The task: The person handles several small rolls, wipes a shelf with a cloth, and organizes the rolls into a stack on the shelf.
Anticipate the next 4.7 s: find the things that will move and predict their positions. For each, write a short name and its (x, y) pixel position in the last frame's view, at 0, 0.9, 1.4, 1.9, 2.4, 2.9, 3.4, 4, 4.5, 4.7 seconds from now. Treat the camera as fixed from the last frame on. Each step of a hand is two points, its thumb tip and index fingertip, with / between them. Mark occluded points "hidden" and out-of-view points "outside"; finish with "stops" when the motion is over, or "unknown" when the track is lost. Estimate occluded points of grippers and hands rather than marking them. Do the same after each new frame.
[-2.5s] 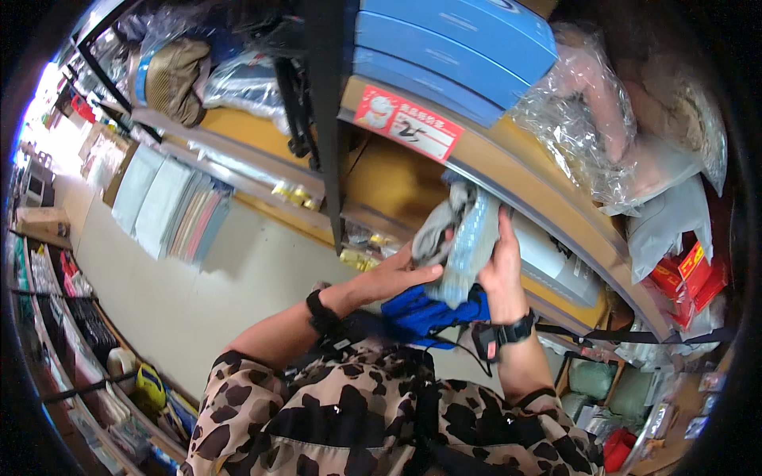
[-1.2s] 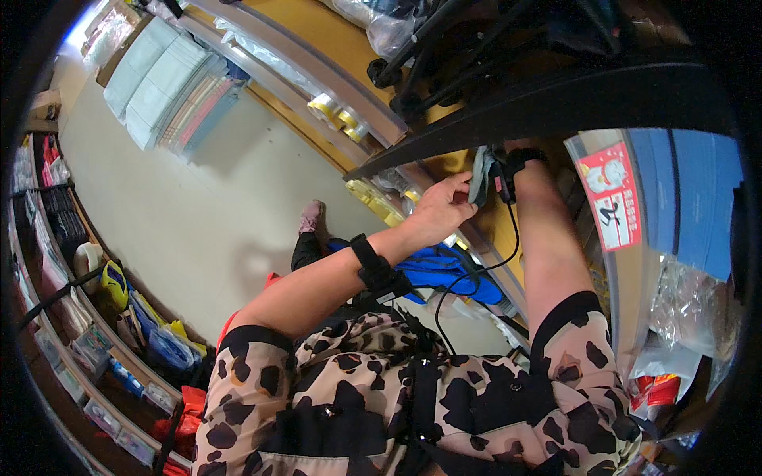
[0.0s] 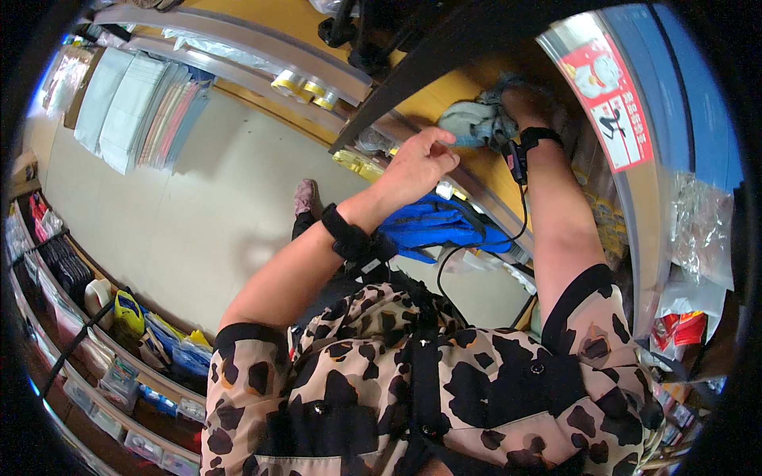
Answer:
grey-blue cloth: (479, 119) (512, 135) (488, 167) (499, 139) (508, 151) (479, 64) (550, 117) (550, 117) (540, 118) (537, 118)
small roll with yellow end: hidden hidden hidden hidden (504, 99) (504, 99) (516, 119) (522, 102) (539, 116) (543, 114)
left hand: (456, 161)/(455, 143) (474, 134)/(481, 96) (469, 155)/(471, 123) (472, 129)/(480, 99) (482, 135)/(499, 106) (471, 34)/(475, 14) (553, 135)/(560, 114) (554, 107)/(545, 104) (568, 122)/(564, 115) (572, 118)/(569, 114)
right hand: (514, 87)/(517, 87) (501, 130)/(495, 120) (522, 228)/(519, 216) (528, 272)/(527, 261) (492, 291)/(492, 281) (484, 321)/(484, 312) (504, 321)/(504, 311) (514, 292)/(517, 283) (540, 264)/(547, 254) (556, 196)/(569, 183)

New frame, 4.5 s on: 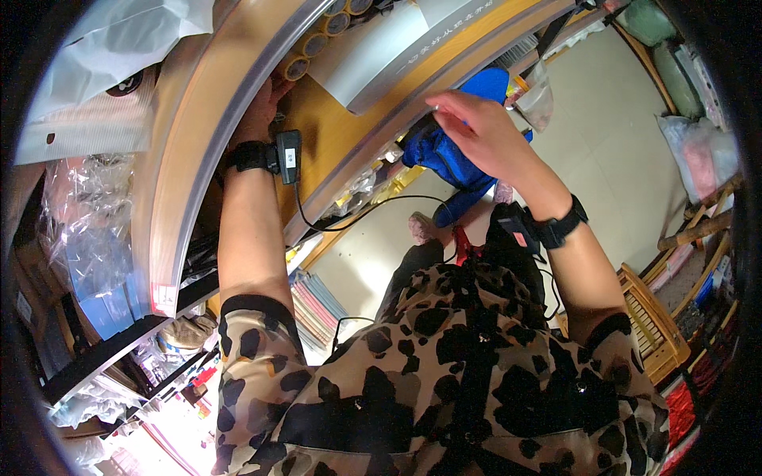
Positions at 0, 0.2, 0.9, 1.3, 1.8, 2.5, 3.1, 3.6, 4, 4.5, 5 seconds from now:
grey-blue cloth: (250, 139) (253, 141) (262, 147) hidden hidden (322, 136) (315, 151) (321, 156) (302, 172) (282, 202) (305, 177)
left hand: (269, 61)/(272, 55) (258, 65)/(264, 58) (263, 97)/(257, 87) (274, 88)/(265, 75) (286, 100)/(279, 84) (347, 148)/(349, 131) (340, 145)/(340, 134) (383, 147)/(381, 130) (348, 167)/(344, 149) (294, 197)/(286, 183) (334, 151)/(327, 143)
right hand: (426, 112)/(417, 94) (331, 91)/(309, 78) (296, 82)/(276, 65) (293, 81)/(269, 67) (293, 75)/(281, 63) (322, 81)/(317, 69) (328, 77)/(326, 66) (328, 78)/(329, 69) (330, 78)/(330, 67) (324, 76)/(317, 63) (339, 69)/(338, 53)

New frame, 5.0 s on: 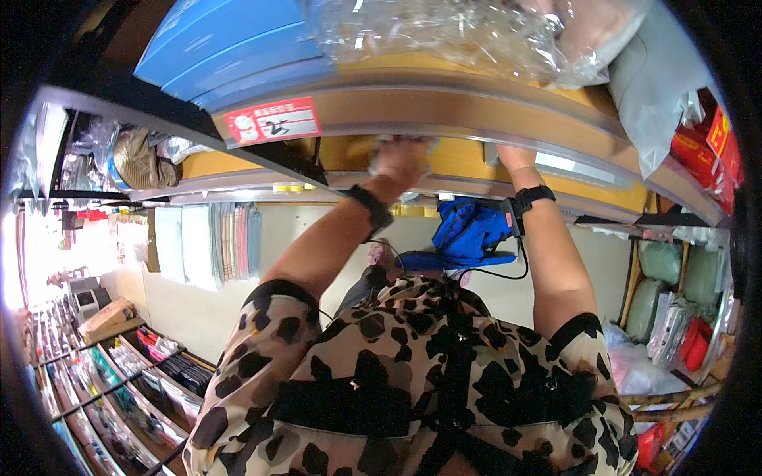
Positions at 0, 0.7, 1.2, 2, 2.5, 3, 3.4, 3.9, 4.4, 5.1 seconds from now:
grey-blue cloth: (400, 155) (373, 169) (362, 185) (336, 224) (306, 242) (306, 224) (365, 191) (381, 166) (374, 164) (354, 180)
small roll with yellow end: hidden hidden hidden (393, 91) (351, 87) (344, 92) (332, 112) stops
left hand: (428, 159)/(425, 148) (382, 134)/(393, 130) (384, 142)/(388, 134) (363, 159)/(377, 150) (332, 193)/(343, 176) (334, 179)/(343, 164) (378, 151)/(380, 137) (406, 147)/(397, 130) (392, 135)/(383, 126) (364, 154)/(359, 148)
right hand: (495, 123)/(502, 113) (496, 113)/(506, 100) (495, 97)/(499, 74) (413, 94)/(405, 82) (352, 94)/(353, 79) (353, 104)/(360, 98) (402, 144)/(391, 151) (498, 109)/(505, 93) (517, 88)/(525, 75) (393, 96)/(393, 92)

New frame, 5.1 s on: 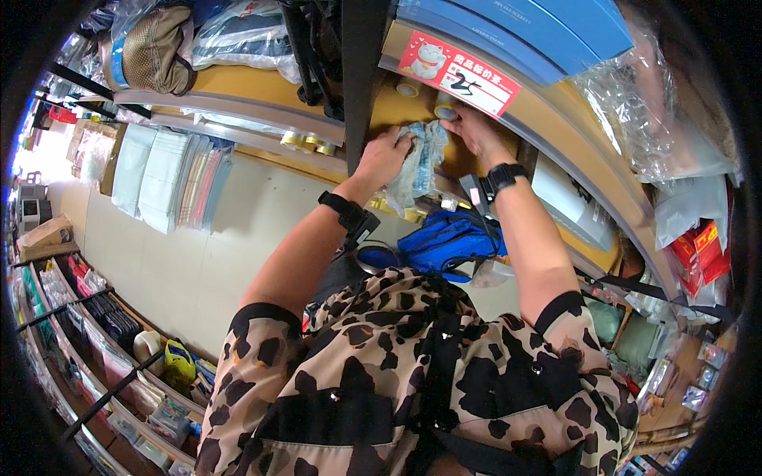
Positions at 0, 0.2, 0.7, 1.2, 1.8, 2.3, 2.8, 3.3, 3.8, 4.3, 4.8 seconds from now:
grey-blue cloth: (419, 161) (432, 159) (421, 160) (467, 159) (460, 159) (509, 178) stops
small roll with yellow end: (446, 108) (452, 95) (428, 91) stops
small roll with yellow end: hidden hidden hidden hidden hidden hidden (546, 165) (514, 155) hidden hidden hidden
left hand: (413, 138)/(403, 130) (415, 140)/(407, 133) (412, 140)/(402, 131) (450, 128)/(443, 120) (423, 120)/(423, 105) (527, 147)/(530, 140) (554, 134)/(552, 138) (521, 127)/(520, 133) (452, 90)/(449, 81) (408, 105)/(428, 84) (406, 104)/(413, 85)
right hand: (452, 98)/(451, 93) (444, 90)/(447, 88) (428, 88)/(430, 89) (554, 143)/(558, 134) (605, 172)/(611, 166) (592, 179)/(596, 174) (580, 182)/(593, 174) (586, 155)/(596, 146) (511, 128)/(504, 120) (485, 112)/(494, 104) (481, 108)/(487, 100)

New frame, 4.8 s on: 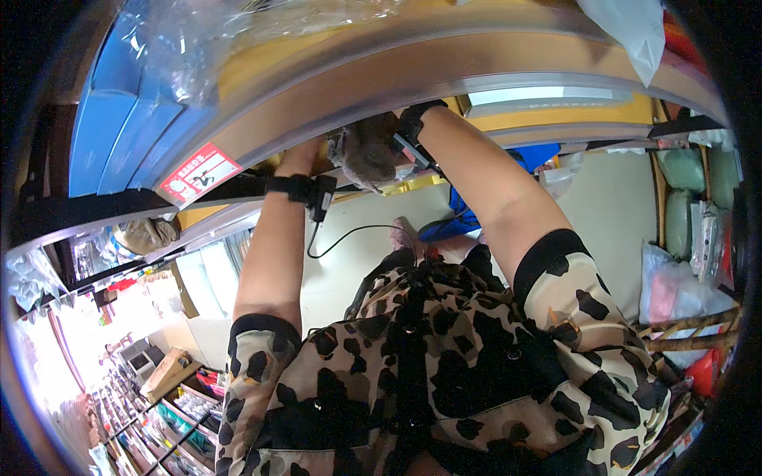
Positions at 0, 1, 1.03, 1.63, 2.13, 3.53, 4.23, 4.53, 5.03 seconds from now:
grey-blue cloth: (367, 152) (294, 233) (283, 245) (219, 190) (215, 193) (210, 201) stops
small roll with yellow end: hidden hidden hidden hidden hidden hidden (510, 76) (427, 109) (407, 91)
small roll with yellow end: hidden hidden hidden hidden hidden hidden (529, 75) (451, 92) (427, 79)
left hand: (335, 112)/(329, 93) (301, 220)/(306, 187) (290, 231)/(295, 197) (245, 183)/(213, 190) (228, 201)/(199, 209) (487, 95)/(477, 83) (464, 57)/(486, 60) (436, 83)/(445, 78) (418, 95)/(395, 84)
right hand: (379, 69)/(384, 54) (377, 147)/(367, 154) (375, 151)/(365, 158) (421, 155)/(412, 155) (515, 101)/(506, 94) (563, 23)/(570, 12) (504, 77)/(515, 43) (446, 114)/(463, 78) (436, 102)/(443, 75)

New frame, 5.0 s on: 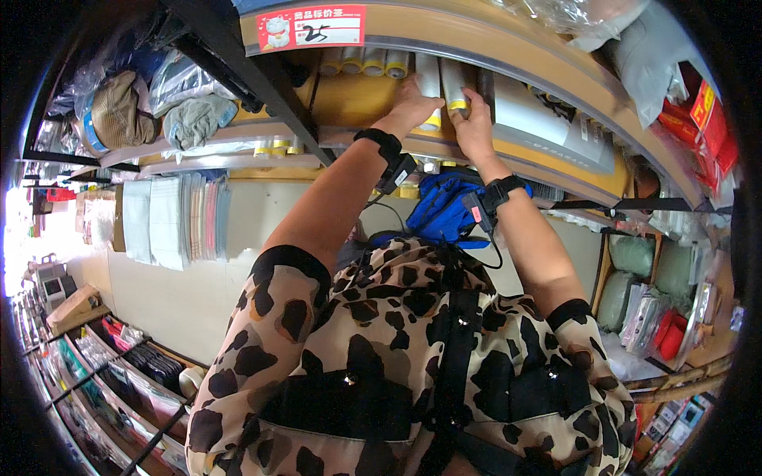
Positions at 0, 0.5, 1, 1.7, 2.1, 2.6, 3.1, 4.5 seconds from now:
small roll with yellow end: (429, 93) (433, 73) (430, 55) hidden hidden hidden hidden (424, 67)
small roll with yellow end: (455, 88) (452, 76) (444, 63) (441, 71) hidden hidden hidden (449, 68)
small roll with yellow end: hidden (535, 84) (535, 84) (535, 84) (531, 84) (493, 79) (439, 74) (467, 73)
small roll with yellow end: hidden (555, 96) (555, 96) (555, 96) (555, 96) hidden hidden (395, 68)
left hand: (439, 99)/(419, 83) (436, 129)/(464, 102) (426, 88)/(449, 82) (458, 73)/(469, 51) (540, 74)/(527, 74) (498, 63)/(494, 66) (451, 68)/(443, 68) (394, 47)/(388, 39)
right hand: (454, 110)/(469, 90) (451, 118)/(464, 97) (494, 118)/(493, 110) (553, 117)/(561, 105) (567, 112)/(577, 107) (564, 93)/(580, 79) (583, 86)/(579, 75) (566, 112)/(568, 109)

